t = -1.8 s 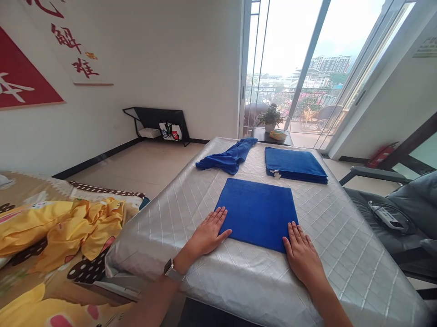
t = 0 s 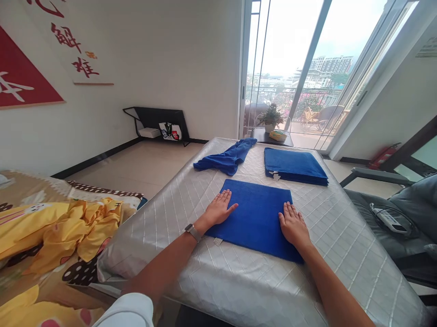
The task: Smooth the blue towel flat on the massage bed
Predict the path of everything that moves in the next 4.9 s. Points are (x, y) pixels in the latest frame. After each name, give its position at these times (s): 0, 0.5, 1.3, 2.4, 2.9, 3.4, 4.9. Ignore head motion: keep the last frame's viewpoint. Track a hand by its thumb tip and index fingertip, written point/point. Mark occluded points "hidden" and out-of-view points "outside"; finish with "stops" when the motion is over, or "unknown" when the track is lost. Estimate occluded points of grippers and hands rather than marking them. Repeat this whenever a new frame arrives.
left hand: (238, 205)/(233, 191) (237, 205)/(233, 191) (236, 203)/(228, 192) (249, 189)/(241, 181) (242, 188)/(234, 180) (242, 187)/(234, 179) (246, 199)/(238, 188)
right hand: (281, 215)/(285, 204) (280, 201)/(283, 192) (281, 198)/(284, 191) unknown

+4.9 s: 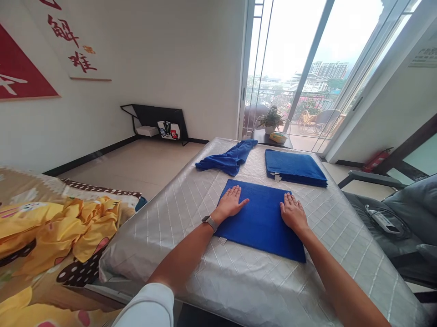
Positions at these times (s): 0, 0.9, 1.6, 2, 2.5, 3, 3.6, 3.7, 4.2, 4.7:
left hand: (249, 200)/(241, 189) (290, 227)/(283, 208) (246, 206)/(238, 193) (246, 205)/(239, 192) (284, 232)/(280, 212) (252, 224)/(247, 206) (239, 225)/(234, 207) (243, 226)/(237, 208) (289, 257)/(287, 230) (232, 236)/(230, 216)
right hand: (283, 204)/(286, 196) (283, 213)/(286, 203) (283, 212)/(286, 203) (282, 219)/(286, 207) (283, 224)/(285, 212) (283, 223)/(286, 211) (285, 243)/(288, 228) stops

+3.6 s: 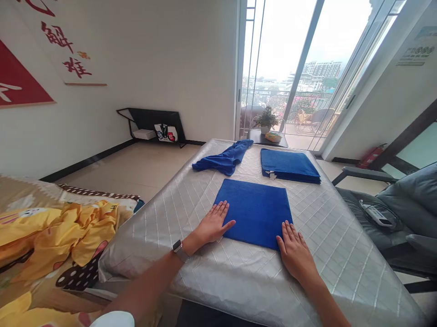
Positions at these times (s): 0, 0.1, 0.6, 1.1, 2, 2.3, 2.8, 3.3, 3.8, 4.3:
left hand: (234, 222)/(230, 205) (238, 223)/(232, 206) (282, 250)/(280, 225) (228, 233)/(226, 214) (228, 233)/(225, 214) (262, 235)/(258, 215) (269, 214)/(264, 200) (235, 197)/(229, 188) stops
right hand: (279, 238)/(282, 223) (278, 240)/(282, 224) (278, 241)/(281, 226) (279, 240)/(282, 225) (276, 209)/(280, 200) (276, 209)/(280, 200) (277, 209)/(280, 200) (277, 210)/(280, 200) (275, 195)/(278, 188) (275, 195)/(278, 189)

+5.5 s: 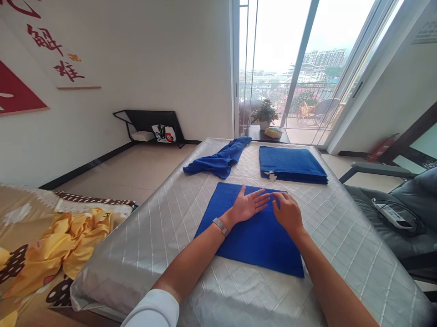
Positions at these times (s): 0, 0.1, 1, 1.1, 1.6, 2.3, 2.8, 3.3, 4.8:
left hand: (247, 185)/(265, 191) (248, 186)/(266, 191) (247, 184)/(265, 190) (249, 185)/(264, 190) (272, 209)/(274, 210) (287, 202)/(287, 196) (236, 193)/(231, 184) (233, 192)/(226, 183) (254, 216)/(248, 201)
right hand: (275, 199)/(270, 194) (267, 203)/(261, 194) (261, 218)/(253, 213) (262, 216)/(255, 215) (277, 202)/(280, 192) (278, 204)/(279, 193) (277, 202)/(280, 193) (277, 202)/(281, 193) (277, 213)/(282, 203)

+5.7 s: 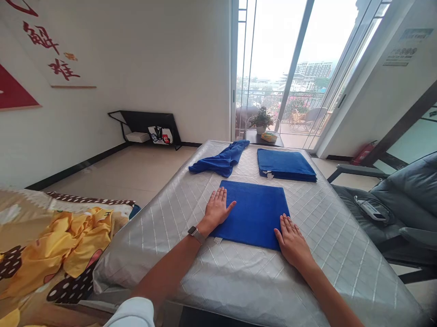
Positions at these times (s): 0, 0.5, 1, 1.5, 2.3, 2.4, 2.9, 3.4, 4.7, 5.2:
left hand: (236, 202)/(227, 190) (283, 227)/(277, 210) (223, 226)/(218, 208) (235, 224)/(229, 207) (224, 234)/(220, 214) (223, 234)/(218, 214) (224, 234)/(217, 213) (246, 236)/(243, 213) (229, 213)/(223, 198) (242, 210)/(233, 197)
right hand: (276, 229)/(280, 216) (277, 232)/(280, 218) (277, 232)/(279, 218) (277, 242)/(279, 226) (277, 242)/(280, 227) (277, 242)/(280, 226) (279, 234)/(281, 220) (276, 219)/(280, 208) (275, 204)/(278, 196) unknown

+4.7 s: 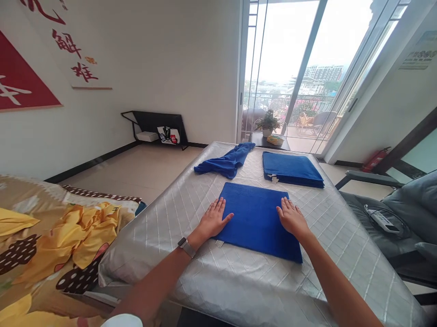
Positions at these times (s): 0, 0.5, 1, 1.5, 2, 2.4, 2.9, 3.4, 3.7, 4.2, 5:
left hand: (232, 215)/(226, 200) (245, 213)/(237, 200) (277, 213)/(270, 200) (239, 197)/(230, 188) (239, 197)/(230, 188) (239, 198)/(230, 189) (251, 195)/(240, 186) (279, 199)/(274, 191) (248, 191)/(240, 184) unknown

